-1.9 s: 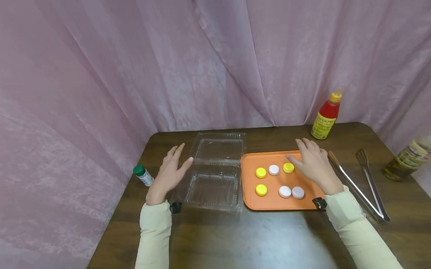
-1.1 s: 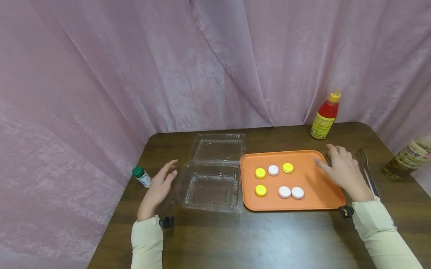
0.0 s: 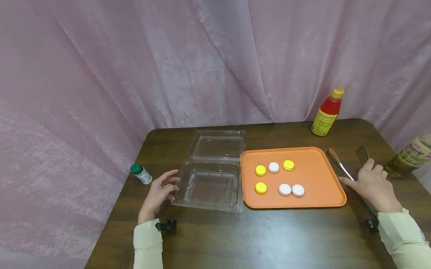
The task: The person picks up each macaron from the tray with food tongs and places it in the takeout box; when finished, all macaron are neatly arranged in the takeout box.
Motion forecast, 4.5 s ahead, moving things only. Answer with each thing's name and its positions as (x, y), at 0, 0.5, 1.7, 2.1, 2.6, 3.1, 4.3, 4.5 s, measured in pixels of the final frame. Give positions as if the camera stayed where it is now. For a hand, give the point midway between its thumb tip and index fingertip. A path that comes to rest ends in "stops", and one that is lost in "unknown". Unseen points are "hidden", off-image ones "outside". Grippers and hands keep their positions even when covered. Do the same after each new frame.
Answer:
metal food tongs: (360, 182) (364, 181) (347, 166) (334, 170) (323, 173) (317, 173) (302, 163) (296, 161)
yellow macaron: (288, 165) (288, 165) (288, 165) (288, 165) (288, 165) (288, 165) (276, 156) (269, 155)
right hand: (353, 169) (358, 173) (341, 165) (331, 169) (319, 173) (315, 176) (305, 168) (296, 167)

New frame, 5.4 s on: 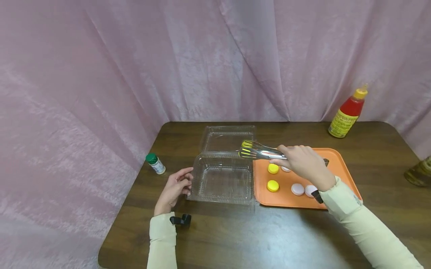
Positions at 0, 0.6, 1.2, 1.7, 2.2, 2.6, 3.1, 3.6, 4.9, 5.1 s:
metal food tongs: (279, 155) (255, 159) (243, 164) (239, 167) (240, 166) (250, 163) (264, 165) (282, 165) (318, 172) (321, 173)
yellow macaron: (246, 150) (224, 157) (217, 166) (215, 171) stops
right hand: (273, 158) (251, 164) (241, 170) (235, 171) (238, 171) (246, 168) (260, 170) (275, 169) (310, 174) (313, 176)

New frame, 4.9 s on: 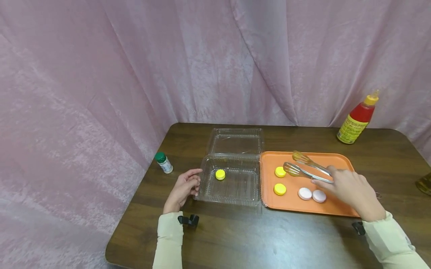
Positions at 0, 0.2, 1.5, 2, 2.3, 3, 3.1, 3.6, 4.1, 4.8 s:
metal food tongs: (326, 176) (328, 178) (325, 168) (313, 162) (303, 160) (283, 163) (281, 165) (268, 170) (263, 171) (262, 174)
pale pink macaron: (294, 171) (294, 171) (290, 158) (279, 152) (269, 151) (249, 157) (247, 158) (237, 166) (234, 171) (234, 175)
right hand: (317, 179) (320, 180) (315, 172) (301, 164) (292, 162) (275, 171) (273, 172) (263, 176) (258, 178) (256, 180)

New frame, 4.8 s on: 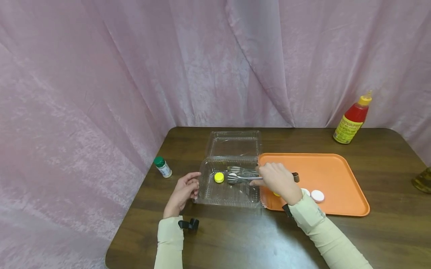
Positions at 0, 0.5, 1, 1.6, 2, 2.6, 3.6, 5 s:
metal food tongs: (260, 176) (260, 173) (278, 163) (296, 160) (305, 164) (311, 171) (312, 168) (284, 171)
yellow macaron: (278, 174) (278, 174) (278, 174) (278, 174) (278, 174) (278, 174) (279, 163) (250, 165)
right hand: (254, 181) (255, 180) (270, 169) (286, 164) (293, 171) (302, 180) (303, 176) (279, 177)

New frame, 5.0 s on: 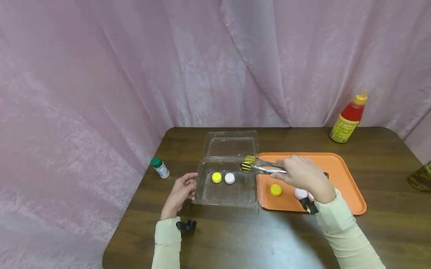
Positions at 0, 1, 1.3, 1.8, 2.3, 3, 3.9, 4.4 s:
metal food tongs: (281, 170) (268, 171) (269, 171) (278, 170) (298, 175) (324, 187) (363, 206) (363, 209)
yellow macaron: (248, 164) (242, 177) stops
right hand: (276, 176) (263, 178) (263, 179) (271, 176) (288, 179) (314, 189) (348, 209) (348, 212)

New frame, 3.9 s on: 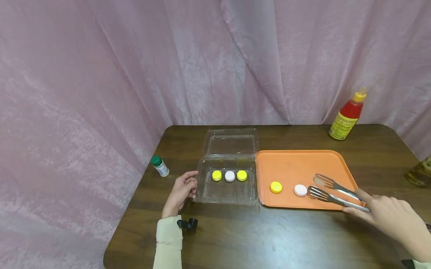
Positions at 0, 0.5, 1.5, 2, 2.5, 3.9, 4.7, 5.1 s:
metal food tongs: (362, 203) (361, 205) (357, 200) (346, 190) (321, 179) (257, 173) (246, 178) (244, 179)
pale pink macaron: (314, 192) (314, 192) (312, 186) (301, 177) (279, 170) (222, 175) (215, 182) (215, 185)
right hand: (347, 206) (347, 209) (342, 202) (332, 191) (308, 182) (249, 176) (239, 182) (236, 183)

